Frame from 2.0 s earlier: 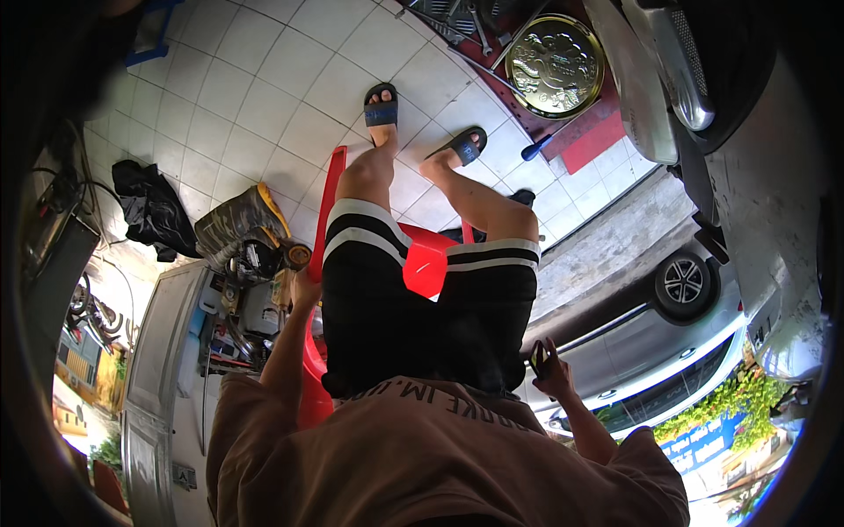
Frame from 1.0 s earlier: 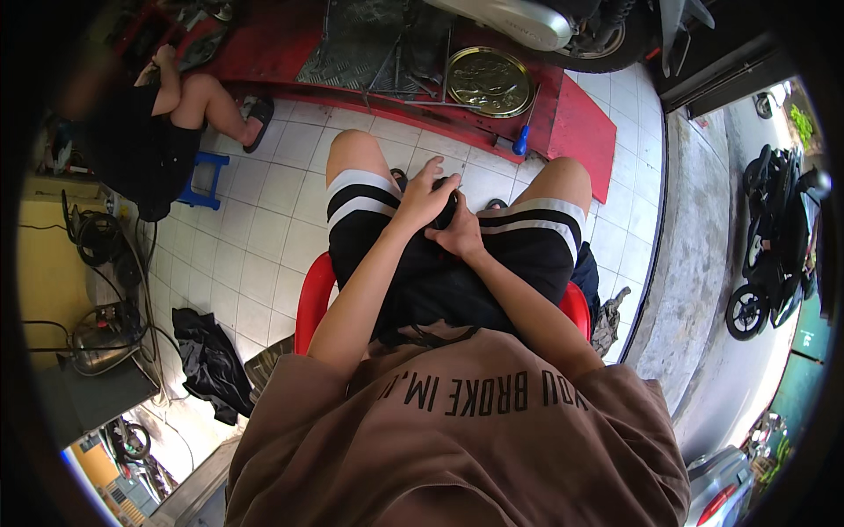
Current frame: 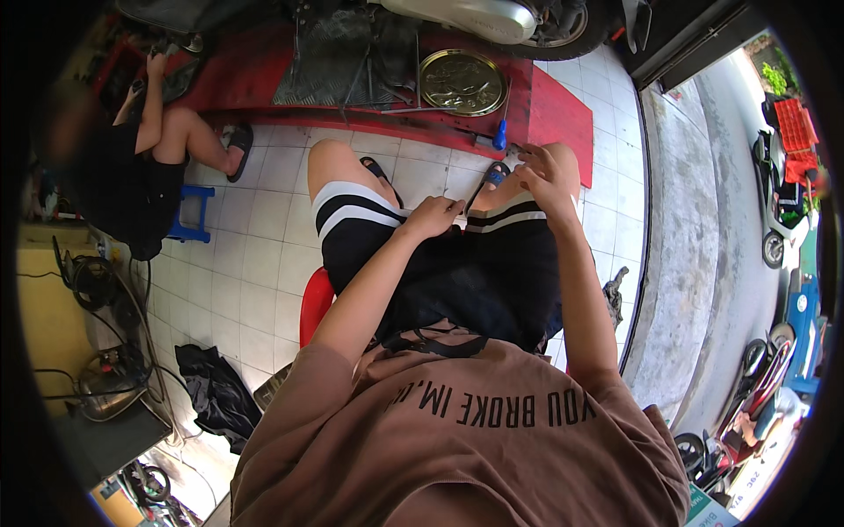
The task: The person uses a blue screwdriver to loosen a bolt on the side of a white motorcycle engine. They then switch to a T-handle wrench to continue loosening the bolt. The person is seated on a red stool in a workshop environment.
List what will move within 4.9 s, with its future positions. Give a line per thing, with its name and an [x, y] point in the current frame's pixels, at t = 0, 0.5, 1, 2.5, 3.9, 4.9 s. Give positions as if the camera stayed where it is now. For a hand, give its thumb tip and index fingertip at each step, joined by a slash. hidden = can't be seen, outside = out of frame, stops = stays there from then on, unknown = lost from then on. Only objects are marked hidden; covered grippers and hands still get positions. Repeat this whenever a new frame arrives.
blue-handled screwdriver: [502, 125] [504, 126] [505, 137] [499, 141] [497, 163] [515, 107]
left hand: [462, 201]/[456, 212] [438, 124]/[434, 125] [447, 121]/[436, 125] [467, 240]/[433, 216] [421, 109]/[410, 113] [502, 145]/[495, 148]
right hand: [518, 168]/[523, 147] [507, 88]/[501, 86] [499, 106]/[499, 108] [484, 109]/[484, 109] [495, 130]/[499, 129] [484, 96]/[484, 101]

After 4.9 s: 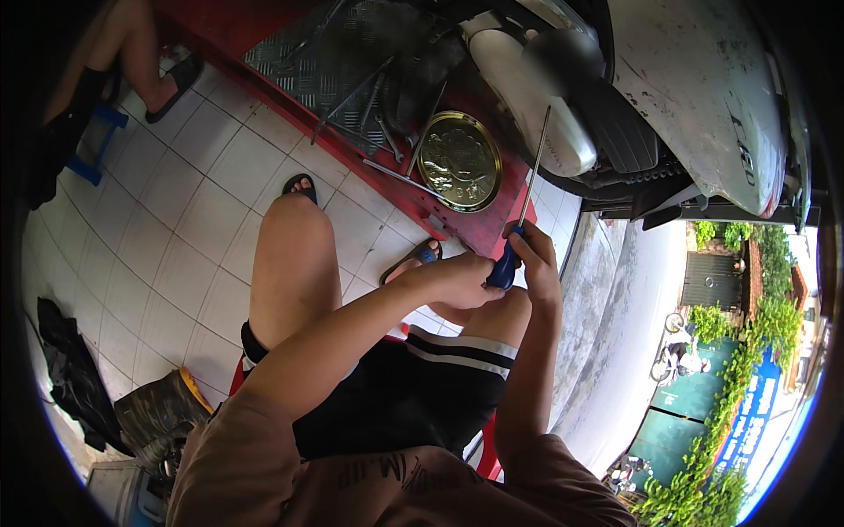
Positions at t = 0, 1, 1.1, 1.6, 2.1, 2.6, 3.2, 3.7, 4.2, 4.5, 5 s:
blue-handled screwdriver: [516, 237] [531, 179] [531, 180] [527, 180] [526, 156] [515, 133] [530, 145] [520, 144] [509, 142] [496, 131] [497, 139]
left hand: [499, 294]/[484, 285] [522, 235]/[501, 220] [522, 235]/[501, 220] [520, 237]/[498, 221] [519, 202]/[520, 221] [516, 187]/[481, 162] [497, 168]/[528, 227] [492, 166]/[495, 195] [496, 190]/[474, 198] [470, 157]/[476, 185] [487, 157]/[461, 173]
right hand: [511, 233]/[505, 235] [540, 158]/[523, 165] [540, 159]/[523, 167] [536, 155]/[518, 167] [541, 144]/[509, 142] [541, 128]/[505, 129] [548, 160]/[519, 115] [540, 163]/[513, 140] [522, 157]/[493, 136] [506, 146]/[480, 112] [488, 143]/[474, 137]

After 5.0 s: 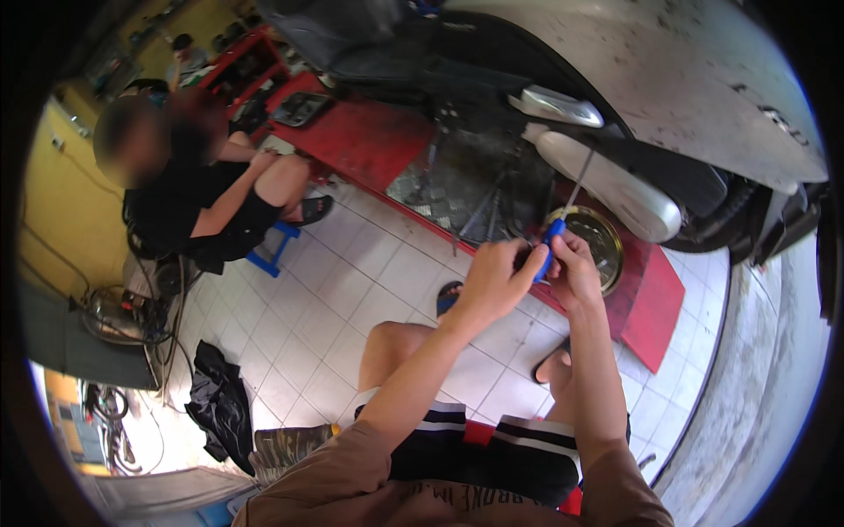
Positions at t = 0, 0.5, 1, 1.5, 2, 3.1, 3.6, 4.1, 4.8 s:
blue-handled screwdriver: [555, 231] [551, 229] [552, 231] [546, 230] [544, 230] [536, 225] [553, 225] stops
left hand: [541, 250]/[533, 265] [517, 254]/[536, 281] [528, 268]/[541, 284] [510, 254]/[531, 283] [511, 252]/[526, 283] [517, 254]/[524, 265] [523, 259]/[537, 278] [519, 260]/[537, 283] [518, 260]/[533, 290]
right hand: [551, 236]/[542, 233] [556, 238]/[540, 232] [556, 241]/[538, 233] [551, 236]/[537, 228] [550, 235]/[536, 226] [537, 229]/[525, 225] [563, 236]/[543, 226] [570, 232]/[549, 220] [567, 234]/[547, 218]

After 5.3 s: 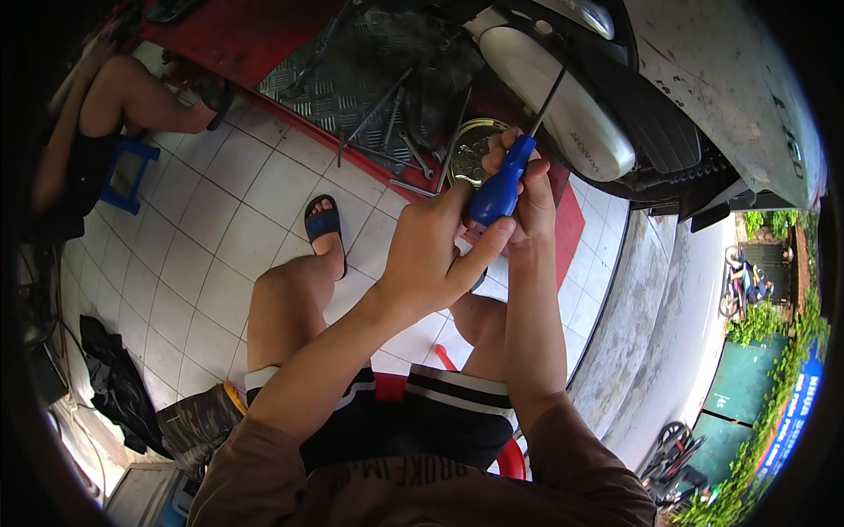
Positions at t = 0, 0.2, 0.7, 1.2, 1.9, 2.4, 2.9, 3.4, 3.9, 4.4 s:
blue-handled screwdriver: [521, 150] [515, 147] [524, 152] [511, 147] [510, 149] [508, 149] [506, 154] [482, 199] [447, 211] [506, 199]
left hand: [509, 224]/[476, 222] [508, 220]/[473, 219] [515, 235]/[470, 217] [509, 229]/[468, 211] [508, 230]/[468, 211] [497, 208]/[471, 174] [496, 206]/[471, 181] [452, 236]/[433, 220] [432, 228]/[418, 213] [488, 235]/[476, 209]
right hand: [550, 165]/[504, 135] [544, 162]/[502, 131] [548, 167]/[505, 130] [533, 158]/[506, 126] [539, 159]/[506, 125] [523, 157]/[499, 138] [560, 64]/[561, 59] [560, 120]/[554, 119] [506, 184]/[498, 188] [566, 147]/[539, 140]

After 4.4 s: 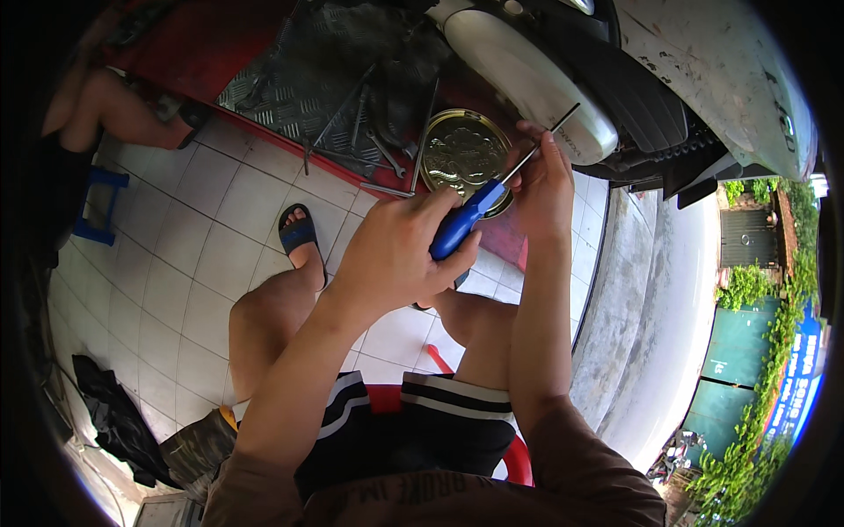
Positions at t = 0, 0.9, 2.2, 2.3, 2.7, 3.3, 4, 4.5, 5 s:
blue-handled screwdriver: [488, 196] [558, 204] [577, 212] [582, 210] [586, 224] [567, 208] [561, 198] [572, 209] [575, 206]
left hand: [472, 239]/[456, 212] [527, 272]/[522, 231] [574, 269]/[579, 266] [574, 257]/[588, 265] [578, 307]/[549, 289] [557, 263]/[534, 271] [522, 232]/[524, 270] [545, 241]/[529, 267] [556, 253]/[531, 259]
right hand: [548, 135]/[518, 129] [590, 137]/[578, 118] [598, 186]/[568, 163] [604, 225]/[576, 193] [599, 238]/[568, 229] [571, 219]/[543, 193] [570, 205]/[545, 185] [582, 216]/[559, 198] [585, 223]/[557, 193]

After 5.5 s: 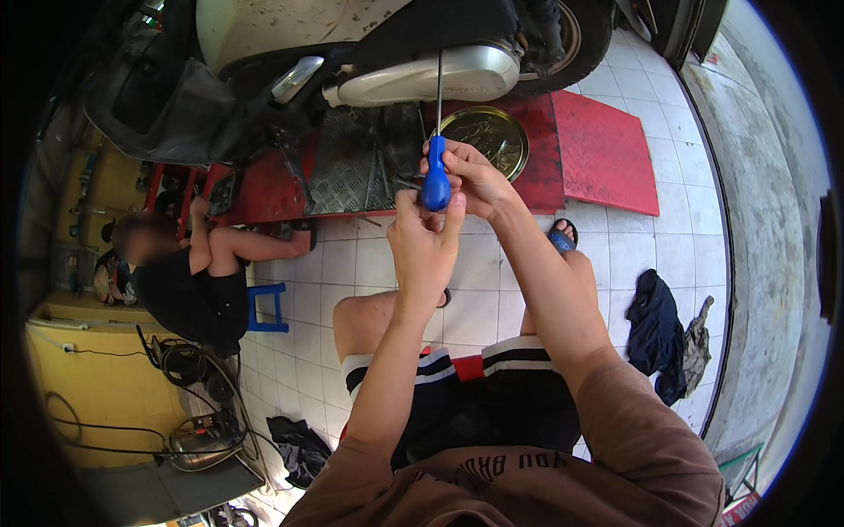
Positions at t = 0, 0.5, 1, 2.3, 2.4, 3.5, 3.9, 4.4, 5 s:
left hand: [444, 192]/[442, 208] [453, 191]/[440, 208] [468, 193]/[442, 205] [450, 190]/[446, 214] [448, 189]/[445, 214] [427, 199]/[442, 220] [449, 202]/[440, 208] [449, 201]/[435, 196] [426, 195]/[422, 181]

